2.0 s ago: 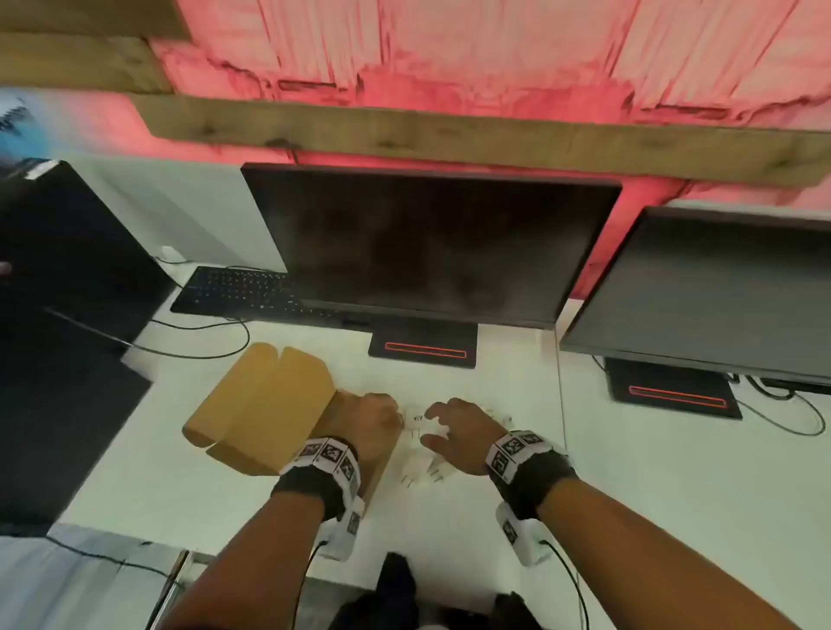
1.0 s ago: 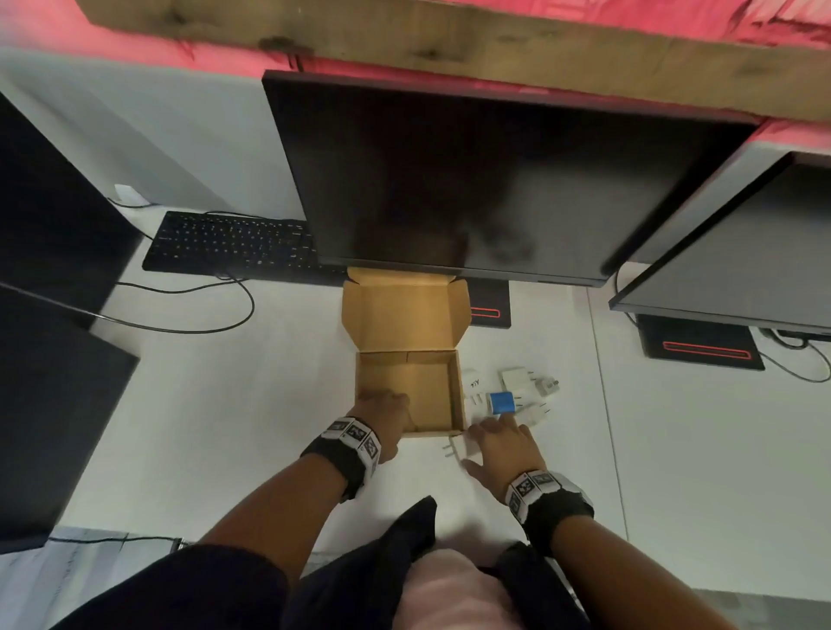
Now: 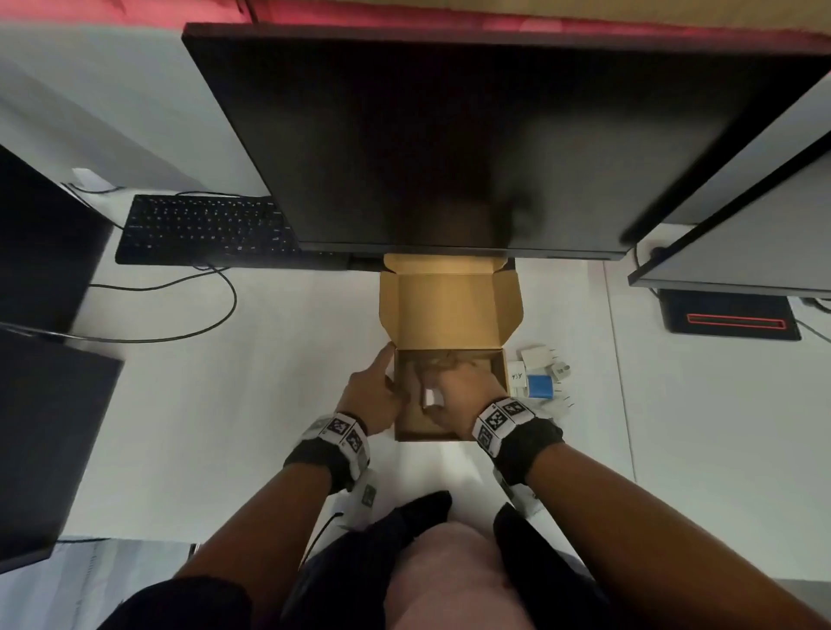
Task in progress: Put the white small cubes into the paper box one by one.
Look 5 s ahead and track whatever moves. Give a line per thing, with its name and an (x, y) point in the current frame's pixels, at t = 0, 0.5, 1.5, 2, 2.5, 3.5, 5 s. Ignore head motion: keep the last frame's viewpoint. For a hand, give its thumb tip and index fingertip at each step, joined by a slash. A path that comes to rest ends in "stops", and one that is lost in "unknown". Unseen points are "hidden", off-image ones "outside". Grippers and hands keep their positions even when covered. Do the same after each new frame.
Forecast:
brown cardboard box: (449, 390) (470, 393) (472, 392) (433, 385) (452, 392) (452, 390) (444, 393)
white cube charger: (432, 396) (439, 370) (429, 374) (395, 368) (413, 376) (415, 374) (403, 375)
white cube charger: (535, 357) (535, 357) (537, 353) (546, 348) (453, 386) (434, 372) (423, 374)
white cube charger with black lettering: (517, 382) (517, 382) (517, 382) (517, 382) (517, 382) hidden (446, 372)
left hand: (398, 388)/(397, 339) (433, 376)/(422, 350) (426, 373)/(420, 341) (389, 368)/(385, 350) (410, 377)/(406, 356) (433, 377)/(409, 364) (419, 380)/(398, 363)
right hand: (429, 405)/(425, 388) (451, 406)/(450, 397) (540, 356)/(530, 341) (557, 373)/(545, 338) (448, 390)/(459, 377) (488, 365)/(473, 355) (449, 387)/(449, 376)

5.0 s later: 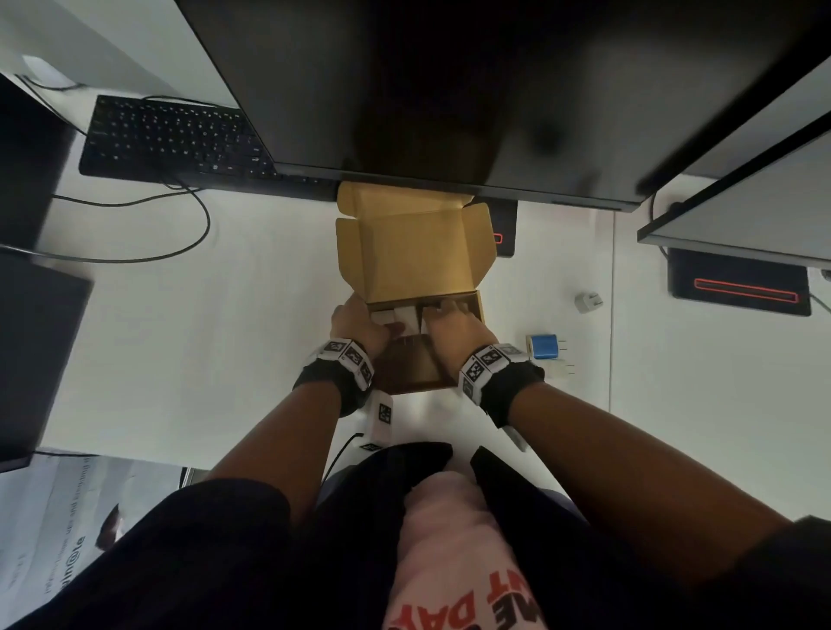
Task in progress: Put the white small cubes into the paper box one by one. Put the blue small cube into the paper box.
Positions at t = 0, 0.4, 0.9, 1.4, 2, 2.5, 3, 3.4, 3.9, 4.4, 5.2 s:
white cube charger: (553, 369) (553, 369) (553, 369) (548, 370) (543, 371) (505, 350) (430, 367) (397, 372) (388, 368) stops
left hand: (400, 325)/(380, 306) (409, 327)/(386, 305) (393, 325)/(378, 310) (412, 330)/(384, 302) (401, 325)/(384, 307) (386, 326)/(381, 313) (380, 328)/(379, 311) (379, 327)/(379, 310) (378, 327)/(378, 310) (380, 328)/(377, 309) (385, 324)/(373, 312)
right hand: (431, 335)/(432, 324) (439, 337)/(437, 329) (441, 355)/(437, 332) (492, 338)/(487, 310) (517, 378)/(557, 343) (488, 364)/(510, 325) (427, 388)/(431, 357) (402, 389)/(398, 364) (393, 387)/(389, 360) (397, 375)/(390, 366) (523, 361)/(532, 341)

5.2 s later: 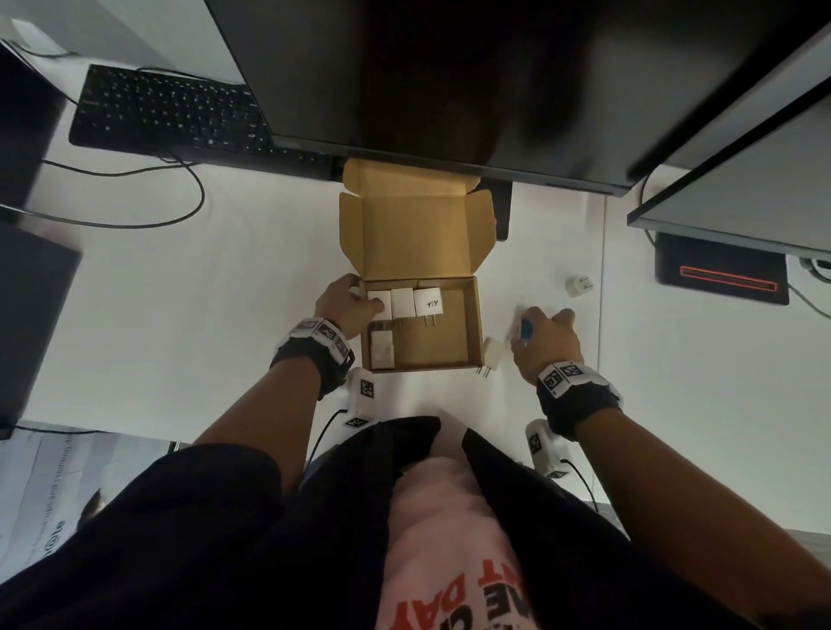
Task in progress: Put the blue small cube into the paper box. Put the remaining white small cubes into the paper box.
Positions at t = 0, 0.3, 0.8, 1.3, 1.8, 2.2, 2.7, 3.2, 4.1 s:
blue cube charger: (526, 329) (518, 294) (414, 346) (403, 344) stops
tiny white cube charger: (578, 284) (578, 284) (578, 284) (578, 284) (578, 284) (578, 284) (578, 284) (558, 300) (429, 342)
left hand: (380, 303)/(368, 292) (403, 300)/(379, 282) (407, 304)/(378, 280) (404, 306)/(378, 280) (411, 302)/(379, 277) (415, 296)/(376, 272) (427, 294)/(361, 271) (424, 298)/(361, 269) (409, 306)/(376, 283)
right hand: (515, 342)/(524, 323) (504, 305)/(509, 281) (417, 358)/(408, 343) (409, 359)/(404, 339) (423, 319)/(424, 311) (435, 337)/(436, 332) (502, 304)/(500, 281) (562, 322)/(562, 300) (429, 351)/(427, 339)

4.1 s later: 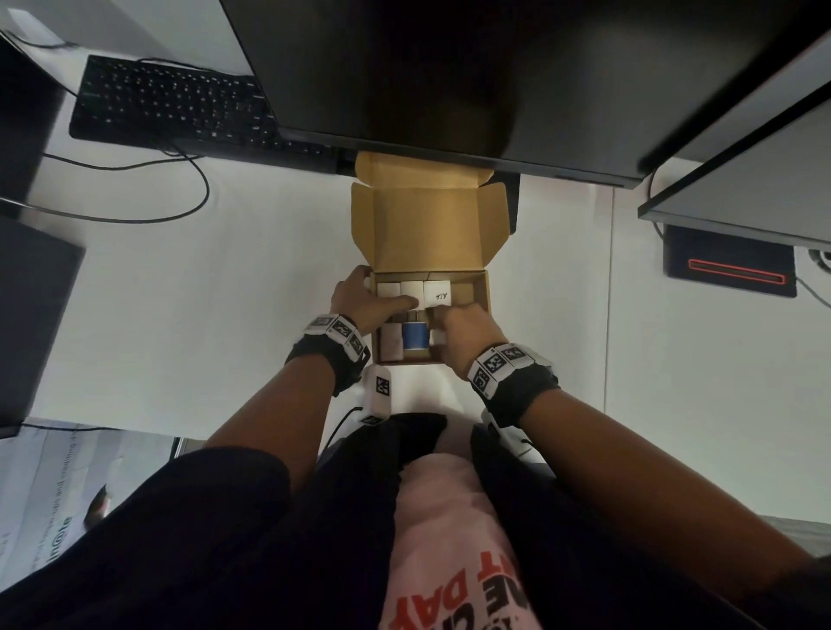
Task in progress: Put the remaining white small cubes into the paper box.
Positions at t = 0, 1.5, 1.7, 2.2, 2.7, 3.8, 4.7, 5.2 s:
slim white charger: hidden hidden hidden hidden (503, 349) hidden (455, 337) (455, 337)
left hand: (418, 301)/(383, 277) (405, 268)/(385, 269) (404, 271)/(386, 271) (405, 277)/(385, 271) (416, 289)/(391, 272) (413, 288)/(387, 271) (399, 285)/(384, 273) (387, 254)/(373, 241)
right hand: (439, 346)/(436, 333) (444, 339)/(440, 315) (438, 343)/(441, 315) (440, 324)/(459, 306) (500, 381)/(506, 329) (453, 320)/(452, 314) (473, 299)/(473, 295) (476, 288)/(482, 271)

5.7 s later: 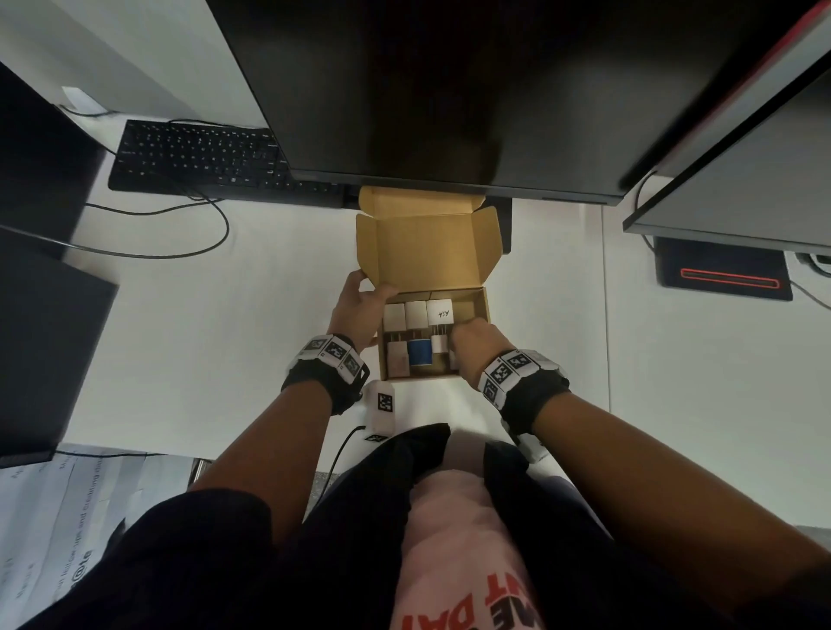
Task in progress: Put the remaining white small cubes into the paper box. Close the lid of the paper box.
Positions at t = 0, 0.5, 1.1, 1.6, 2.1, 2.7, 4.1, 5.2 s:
brown cardboard box: (435, 333) (437, 335) (436, 334) (436, 334) (436, 335) (439, 340) (438, 349) (437, 352)
left hand: (393, 284)/(378, 274) (399, 288)/(380, 277) (402, 290)/(384, 276) (404, 286)/(386, 273) (403, 286)/(386, 274) (384, 249)/(378, 256) (394, 331)/(389, 321) (401, 362)/(396, 392)
right hand: (463, 347)/(461, 352) (461, 352)/(461, 345) (450, 357)/(453, 354) (454, 354)/(451, 346) (454, 355)/(455, 349) (500, 250)/(494, 254) (478, 328)/(485, 324) (484, 383)/(493, 384)

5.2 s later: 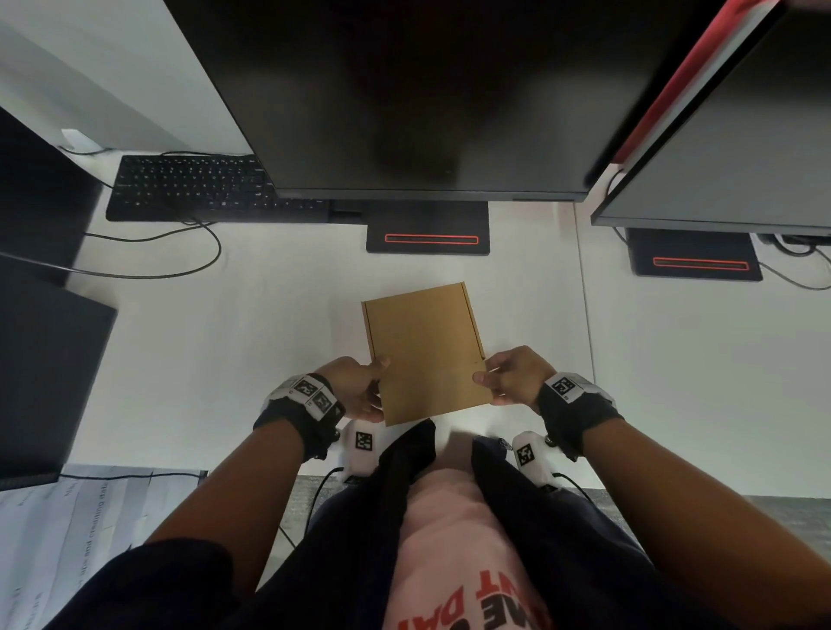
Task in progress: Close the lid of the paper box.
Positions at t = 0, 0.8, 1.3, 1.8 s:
brown cardboard box: (425, 351) (425, 323) (457, 302) (458, 293)
left hand: (391, 363)/(387, 392) (391, 342)/(368, 288) (423, 321)/(411, 272) (423, 309)/(410, 260)
right hand: (471, 378)/(480, 379) (466, 357)/(477, 312) (450, 350)/(464, 292) (453, 345)/(465, 286)

